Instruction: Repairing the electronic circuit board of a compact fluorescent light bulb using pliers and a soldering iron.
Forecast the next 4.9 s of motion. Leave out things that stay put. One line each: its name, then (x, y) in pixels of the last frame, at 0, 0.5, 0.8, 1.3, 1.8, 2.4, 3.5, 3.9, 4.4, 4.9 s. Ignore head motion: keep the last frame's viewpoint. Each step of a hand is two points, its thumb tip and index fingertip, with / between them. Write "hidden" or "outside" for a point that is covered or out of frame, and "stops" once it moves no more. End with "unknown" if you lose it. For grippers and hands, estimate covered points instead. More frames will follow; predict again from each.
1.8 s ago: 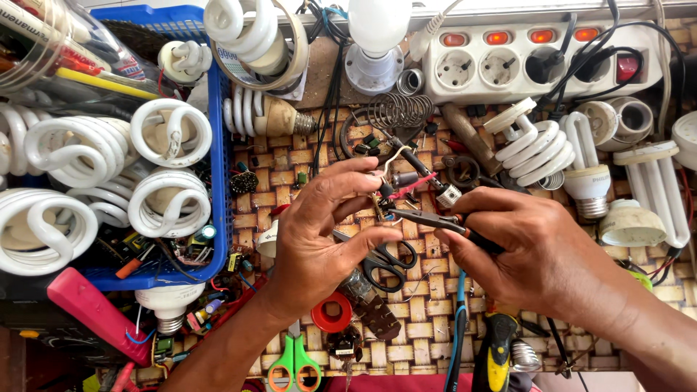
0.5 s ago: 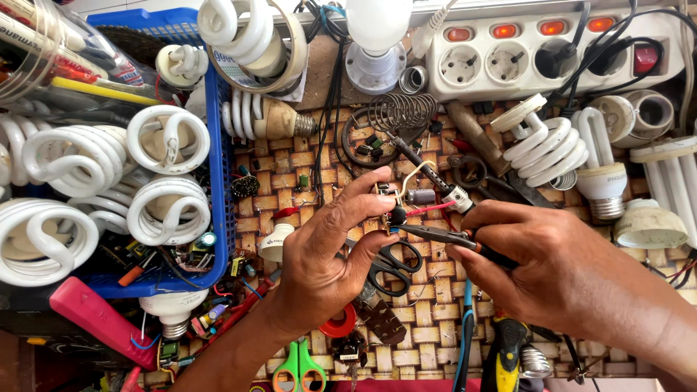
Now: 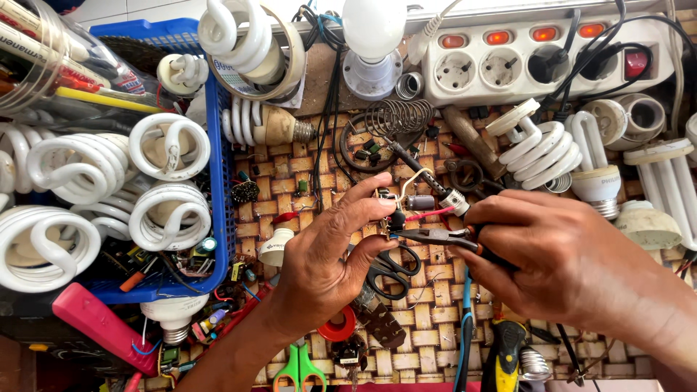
small circuit board with wires: (390, 212) (394, 222) (393, 220) (387, 214) (384, 208) (377, 204) (379, 201) (389, 213) (383, 217) (379, 205)
black-handled needle-nose pliers: (457, 238) (461, 243) (459, 243) (452, 227) (450, 223) (447, 225) (452, 230) (461, 241) (459, 244) (459, 228)
left hand: (388, 238)/(387, 206) (391, 247)/(387, 204) (391, 243)/(384, 201) (386, 239)/(386, 199) (384, 236)/(374, 185) (376, 227)/(365, 178) (371, 230)/(383, 203) (382, 244)/(387, 210) (382, 243)/(373, 202) (374, 238)/(376, 200)
right hand: (456, 256)/(492, 260) (462, 258)/(484, 252) (461, 255)/(478, 249) (448, 241)/(477, 238) (456, 234)/(490, 233) (449, 238)/(480, 236) (447, 246)/(491, 257) (461, 259)/(481, 260) (458, 258)/(475, 250) (457, 250)/(480, 253)

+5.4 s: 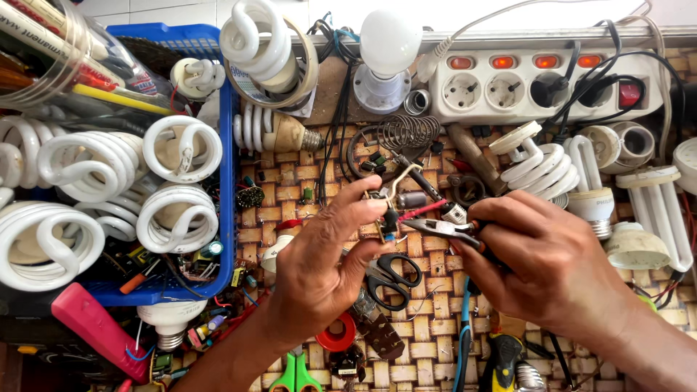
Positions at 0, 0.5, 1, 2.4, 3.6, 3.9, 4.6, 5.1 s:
small circuit board with wires: (387, 216) (351, 190) (367, 195) (411, 253) (420, 264) (420, 265) (402, 234) (410, 242)
black-handled needle-nose pliers: (460, 232) (551, 195) (439, 246) (421, 301) stops
left hand: (380, 244)/(375, 207) (350, 216)/(331, 174) (364, 223)/(364, 168) (394, 273)/(427, 229) (397, 273)/(428, 243) (400, 276)/(427, 244) (378, 239)/(408, 210) (393, 254)/(416, 218)
right hand: (454, 247)/(490, 258) (527, 193)/(528, 210) (429, 275)/(445, 265) (472, 207)/(482, 199) (466, 236)/(461, 236) (462, 231)/(457, 234) (438, 248)/(441, 228) (427, 265)/(429, 242)

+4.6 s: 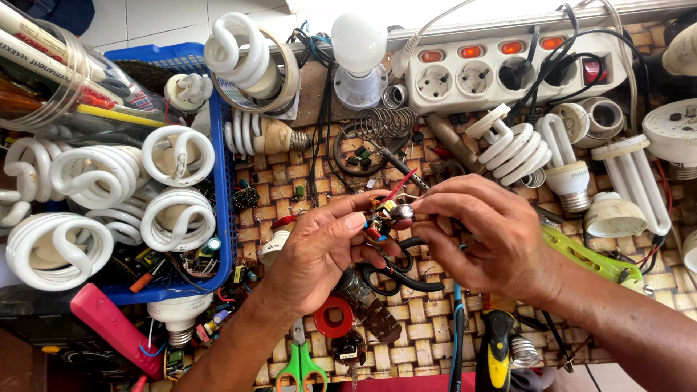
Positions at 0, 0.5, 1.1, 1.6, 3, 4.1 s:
small circuit board with wires: (384, 217) (391, 223) (399, 233) (396, 226) (395, 230) (400, 232)
left hand: (362, 223)/(391, 196) (376, 235)/(398, 202) (394, 264)/(395, 211) (390, 259)/(387, 203) (383, 245)/(390, 204) (384, 237)/(388, 219)
right hand: (416, 226)/(418, 207) (408, 242)/(406, 220) (412, 240)/(425, 233) (414, 238)/(416, 222) (400, 260)/(404, 214) (403, 264)/(406, 211)

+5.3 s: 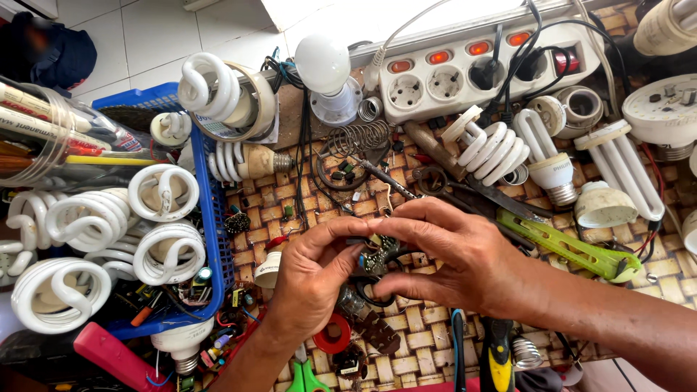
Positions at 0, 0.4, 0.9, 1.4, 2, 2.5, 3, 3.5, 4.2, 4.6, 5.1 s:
small circuit board with wires: (376, 254) (332, 214) (365, 241) (377, 248) (375, 250) (373, 249) (376, 245) (382, 248) (377, 261) (365, 276) (373, 256)
left hand: (365, 247)/(369, 229) (313, 215)/(312, 194) (358, 253)/(354, 238) (327, 283)/(326, 247) (341, 245)/(343, 234) (333, 250)/(333, 243) (345, 251)/(341, 238) (347, 275)/(349, 266) (357, 266)/(360, 255) (346, 260)/(350, 253) (345, 246)/(349, 245)
right hand: (384, 298)/(374, 223) (439, 223)/(446, 204) (390, 293)/(375, 205) (393, 279)/(369, 215) (391, 276)/(363, 221) (396, 269)/(366, 214) (396, 264)/(374, 206) (403, 261)/(381, 206) (396, 241)/(386, 231) (393, 271)/(381, 268) (384, 280)/(379, 233)

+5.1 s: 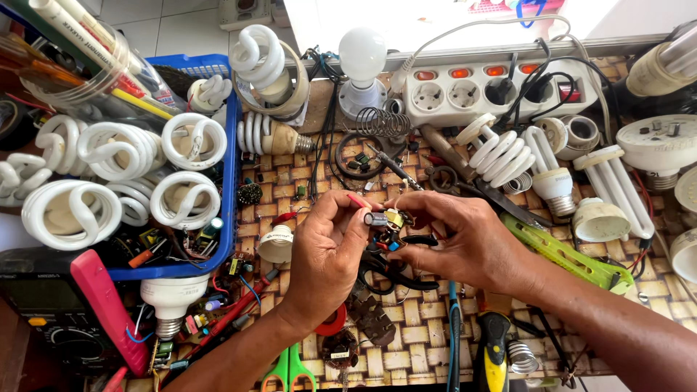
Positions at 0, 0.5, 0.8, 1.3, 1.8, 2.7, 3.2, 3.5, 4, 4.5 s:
small circuit board with wires: (389, 229) (388, 232) (398, 226) (398, 222) (387, 211) (335, 182) (332, 181) (337, 186) (341, 190) (343, 197)
soldering iron with white collar: (421, 191) (421, 191) (421, 191) (421, 191) (421, 191) (458, 193) (462, 208) (460, 211) (462, 213) (465, 214)
left hand: (364, 213)/(369, 212) (367, 228)/(363, 195) (390, 236)/(401, 212) (385, 227)/(389, 210) (373, 220)/(380, 209) (320, 178)/(329, 161) (323, 180)/(327, 162) (328, 183)/(331, 164) (332, 183)/(339, 166) (332, 187)/(344, 176)
right hand: (394, 257)/(396, 211) (396, 267)/(398, 212) (406, 261)/(406, 203) (398, 262)/(397, 203) (417, 232)/(409, 192) (469, 220)/(479, 197) (452, 227)/(472, 203) (450, 229)/(470, 207) (449, 232)/(475, 218) (451, 236)/(479, 217)

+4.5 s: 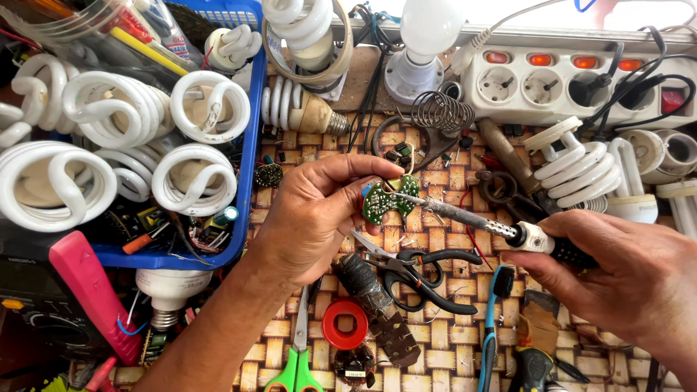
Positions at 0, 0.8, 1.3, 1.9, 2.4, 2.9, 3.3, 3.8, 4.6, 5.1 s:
small circuit board with wires: (390, 199) (395, 217) (398, 220) (400, 221) (400, 217) (412, 220) (440, 244) (441, 249) (376, 177) (377, 176)
soldering iron with white collar: (534, 238) (548, 244) (552, 245) (553, 245) (553, 242) (561, 226) (539, 218) (534, 226) (529, 234) (524, 232)
left hand: (378, 185)/(394, 174) (384, 200)/(397, 187) (384, 205)/(397, 194) (391, 209)/(405, 194) (381, 209)/(405, 194) (392, 210)/(416, 194) (429, 238)/(447, 218) (440, 249)/(463, 222) (373, 177)/(373, 146) (375, 180)/(375, 148)
right hand: (509, 260)/(547, 241) (519, 267)/(556, 245) (519, 265)/(559, 241) (521, 264)/(557, 241) (519, 261)/(556, 236) (512, 272)/(537, 226) (466, 243)/(471, 230) (466, 250)/(467, 235) (493, 252)/(509, 220) (492, 250)/(507, 218)

